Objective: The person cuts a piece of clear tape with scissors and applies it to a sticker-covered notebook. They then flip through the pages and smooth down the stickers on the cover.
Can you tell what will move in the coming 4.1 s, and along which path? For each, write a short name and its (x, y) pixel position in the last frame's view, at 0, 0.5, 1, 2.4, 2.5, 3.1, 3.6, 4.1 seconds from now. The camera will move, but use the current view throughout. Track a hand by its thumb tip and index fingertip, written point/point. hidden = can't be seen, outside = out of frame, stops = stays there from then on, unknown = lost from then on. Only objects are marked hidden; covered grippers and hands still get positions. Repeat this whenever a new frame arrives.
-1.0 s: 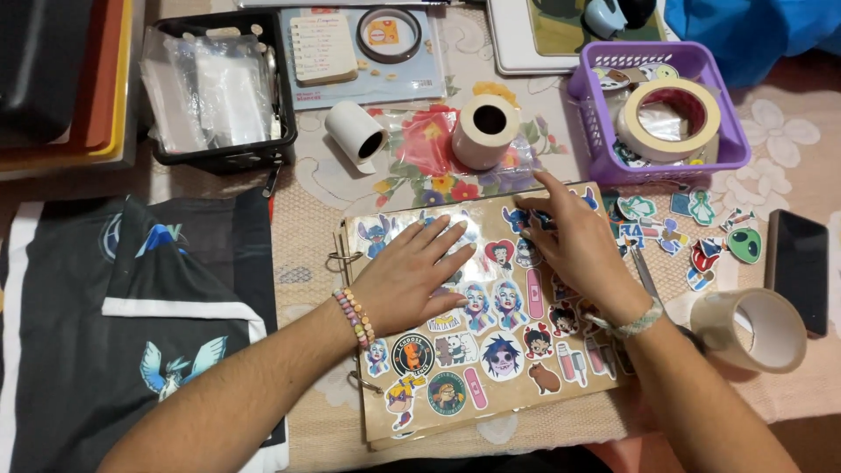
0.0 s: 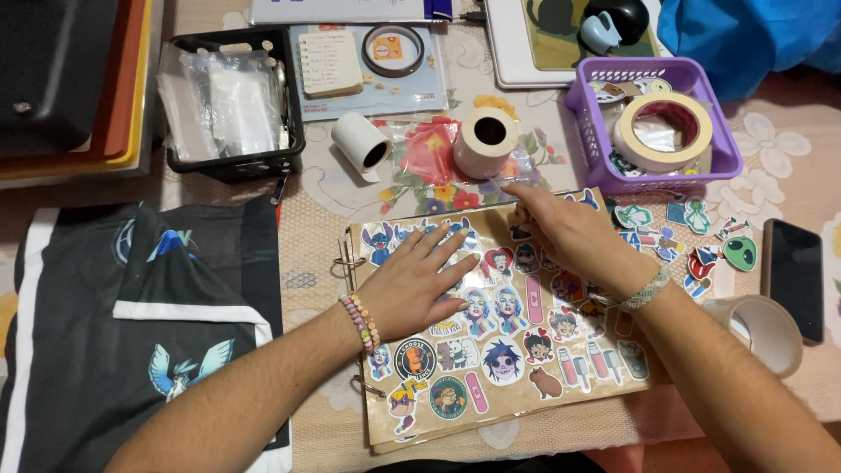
small blue Stitch sticker: (519, 225) (520, 226) (486, 229) stops
left hand: (467, 303)/(478, 261) (466, 304)/(479, 262) (466, 303)/(480, 260) (464, 301)/(488, 251) (463, 300)/(486, 250) (491, 292)/(491, 242) (489, 287)/(499, 245) (488, 288)/(500, 243)
right hand: (533, 226)/(510, 186) (527, 235)/(513, 173) (495, 227)/(483, 171) (497, 223)/(492, 179) (505, 236)/(492, 199) (534, 245)/(546, 188) (507, 233)/(520, 181) (504, 228)/(521, 179)

